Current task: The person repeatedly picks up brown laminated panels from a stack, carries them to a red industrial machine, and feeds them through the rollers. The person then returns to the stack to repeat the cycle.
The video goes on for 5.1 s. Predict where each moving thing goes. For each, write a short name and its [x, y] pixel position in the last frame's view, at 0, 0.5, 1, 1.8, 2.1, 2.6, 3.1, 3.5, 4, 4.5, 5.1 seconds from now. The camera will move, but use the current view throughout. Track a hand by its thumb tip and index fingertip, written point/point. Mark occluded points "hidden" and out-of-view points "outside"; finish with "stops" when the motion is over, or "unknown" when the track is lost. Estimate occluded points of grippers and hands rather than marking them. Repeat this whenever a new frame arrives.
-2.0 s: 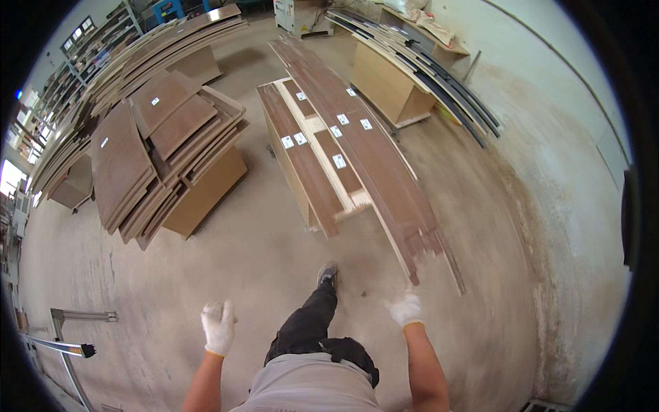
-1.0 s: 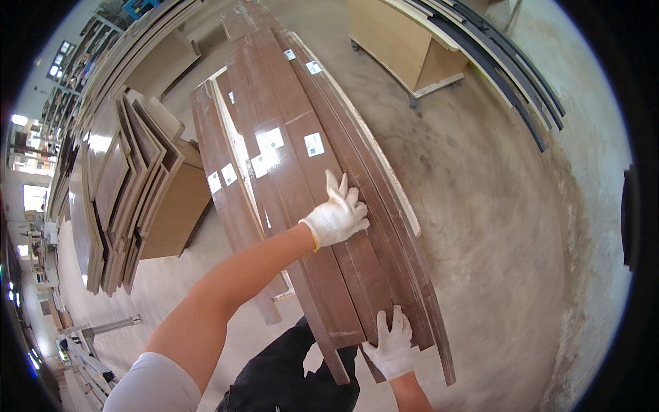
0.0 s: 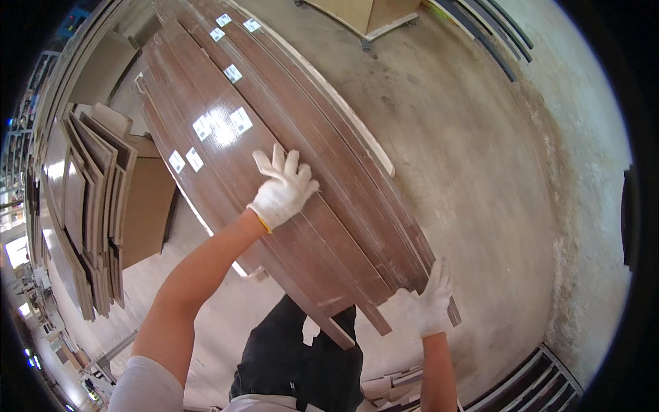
bunch of long brown boards: [257, 185] [242, 150] [242, 150] [242, 150] [242, 150] [242, 150] [206, 141] [207, 315] stops
short narrow brown strip: hidden hidden [247, 179] [207, 236] [209, 260] [195, 171] [174, 156] [187, 180] [200, 204] stops
pair of long narrow brown strips: [335, 134] [335, 134] [335, 134] [335, 134] [335, 134] [335, 134] [335, 134] [335, 134] [346, 151] [348, 151] [364, 157]
left hand: [310, 189]/[304, 176] [257, 318]/[251, 320] [257, 330]/[254, 330] [262, 335]/[258, 338] [253, 326]/[252, 323] [223, 184]/[211, 205] [221, 193]/[216, 210] [196, 202]/[211, 218] [230, 278]/[234, 281] [330, 349]/[325, 351] [372, 217]/[386, 220]
right hand: [402, 292]/[436, 261] [417, 296]/[446, 267] [292, 249]/[305, 236] [265, 319]/[283, 313] [302, 370]/[322, 360] [262, 262]/[280, 231] [264, 176]/[274, 142] [373, 244]/[413, 211] [400, 284]/[432, 242] [416, 280]/[441, 241] [446, 355]/[477, 328]

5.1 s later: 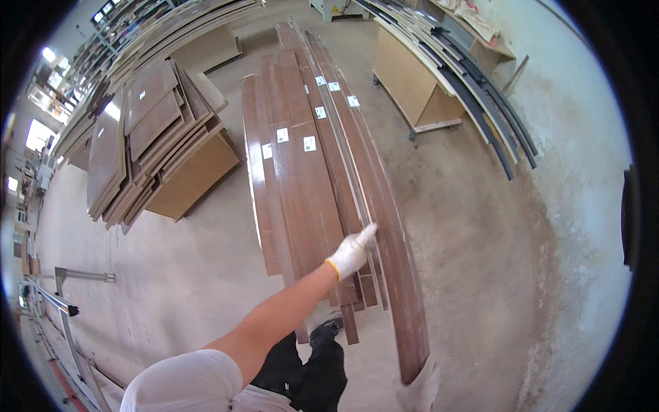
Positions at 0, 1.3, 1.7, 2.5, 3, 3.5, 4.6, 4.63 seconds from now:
pair of long narrow brown strips: [379, 196] [131, 344] [134, 361] [130, 333] [114, 354] [101, 352] [109, 402] [109, 404]
left hand: [373, 226]/[381, 240] [142, 362]/[143, 354] [125, 353]/[128, 350] [127, 347]/[132, 342] [102, 347]/[104, 343] [148, 394]/[154, 388] outside outside
right hand: [400, 377]/[434, 354] outside outside outside outside/[181, 409] outside/[148, 390] [112, 408]/outside [112, 409]/outside

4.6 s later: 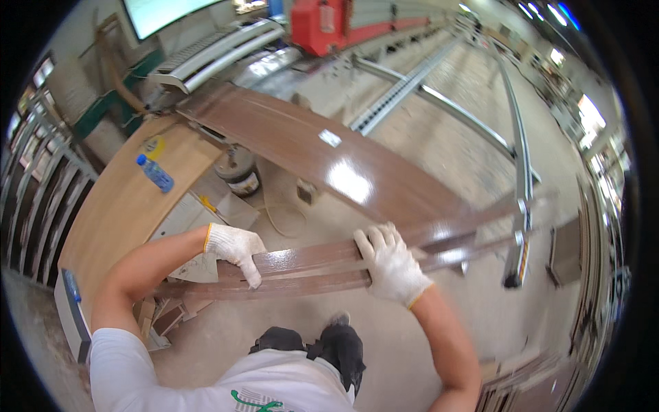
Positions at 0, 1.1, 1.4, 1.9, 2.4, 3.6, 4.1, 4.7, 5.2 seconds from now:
pair of long narrow brown strips: [381, 256] [389, 119] [386, 117] [371, 112] [375, 115] [368, 112] [358, 103] [347, 98] [349, 100]
long wide brown laminated panel: [338, 157] [308, 179] [308, 188] [325, 176] [333, 167] [332, 153] [324, 148] [317, 146] [317, 142]
left hand: [260, 287]/[258, 277] [219, 136]/[209, 156] [223, 134]/[213, 160] [260, 137]/[253, 166] [268, 127]/[260, 154] [274, 125]/[274, 143] [271, 126]/[273, 134] [275, 132]/[271, 140] [270, 127]/[273, 137]
right hand: [370, 272]/[361, 231] [380, 132]/[387, 108] [369, 122]/[377, 102] [349, 107]/[358, 96] [341, 102]/[353, 101] [344, 104]/[342, 110] [340, 100]/[339, 106] [321, 90]/[325, 98] [313, 89]/[318, 93]

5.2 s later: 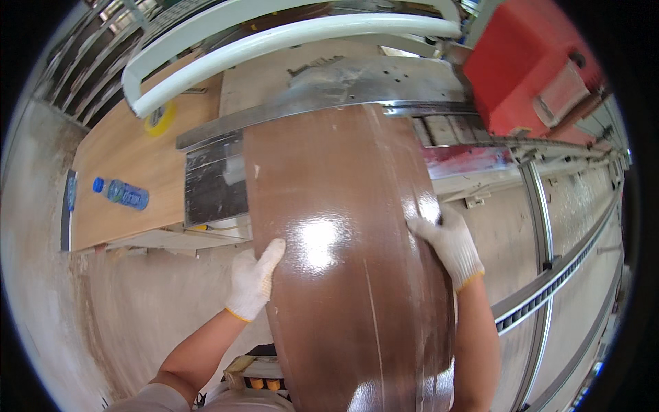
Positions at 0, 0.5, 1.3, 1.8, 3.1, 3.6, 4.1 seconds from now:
pair of long narrow brown strips: [438, 299] [428, 262] [431, 255] [449, 250] [518, 238] [542, 237] [575, 262]
long wide brown laminated panel: [345, 288] [336, 257] [338, 253] [359, 247] [463, 235] [511, 237] [539, 239]
left hand: [277, 242]/[282, 246] [284, 248]/[290, 246] [291, 247]/[295, 242] [307, 240]/[316, 245] [417, 211]/[410, 214] [486, 184]/[477, 193] [515, 171]/[502, 195]
right hand: [414, 219]/[424, 213] [418, 227]/[418, 222] [411, 223]/[416, 201] [427, 221]/[433, 200] [505, 199]/[500, 190] [535, 181]/[533, 178] [555, 171]/[559, 172]

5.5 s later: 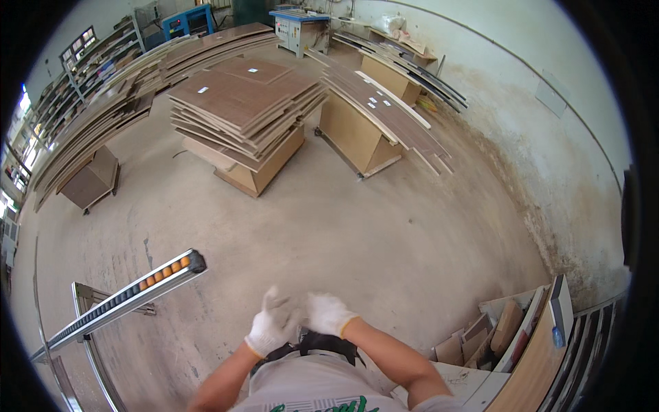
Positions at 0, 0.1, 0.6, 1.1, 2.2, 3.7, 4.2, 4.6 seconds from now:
rectangular brown laminated panel: [221, 95] [221, 95] [221, 95] [231, 98] [263, 121] outside outside outside
left hand: [295, 316]/[290, 309] [327, 301]/[315, 302] [329, 176]/[321, 186] [239, 140]/[235, 149] [318, 181]/[317, 189] outside outside outside
right hand: [307, 321]/[304, 305] [330, 295]/[328, 279] [375, 215]/[378, 207] [324, 128]/[323, 120] [328, 152]/[336, 159] [198, 346]/[206, 345] outside/[198, 407] outside

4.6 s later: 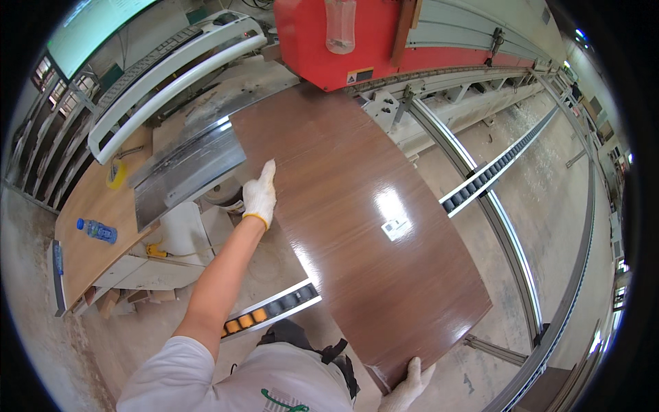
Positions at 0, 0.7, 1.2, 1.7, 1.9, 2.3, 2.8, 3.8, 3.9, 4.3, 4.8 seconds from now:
rectangular brown laminated panel: [366, 227] [442, 193] [466, 157] hidden hidden hidden hidden hidden hidden hidden hidden
rectangular brown laminated panel: outside outside outside outside outside outside outside outside outside outside [287, 345]
left hand: [271, 161]/[269, 184] [357, 115]/[348, 133] [426, 155]/[415, 152] outside outside outside outside outside outside outside/[221, 408] [165, 272]/[178, 266]
right hand: [417, 357]/[429, 343] [478, 300]/[479, 292] outside outside outside outside outside outside outside outside outside

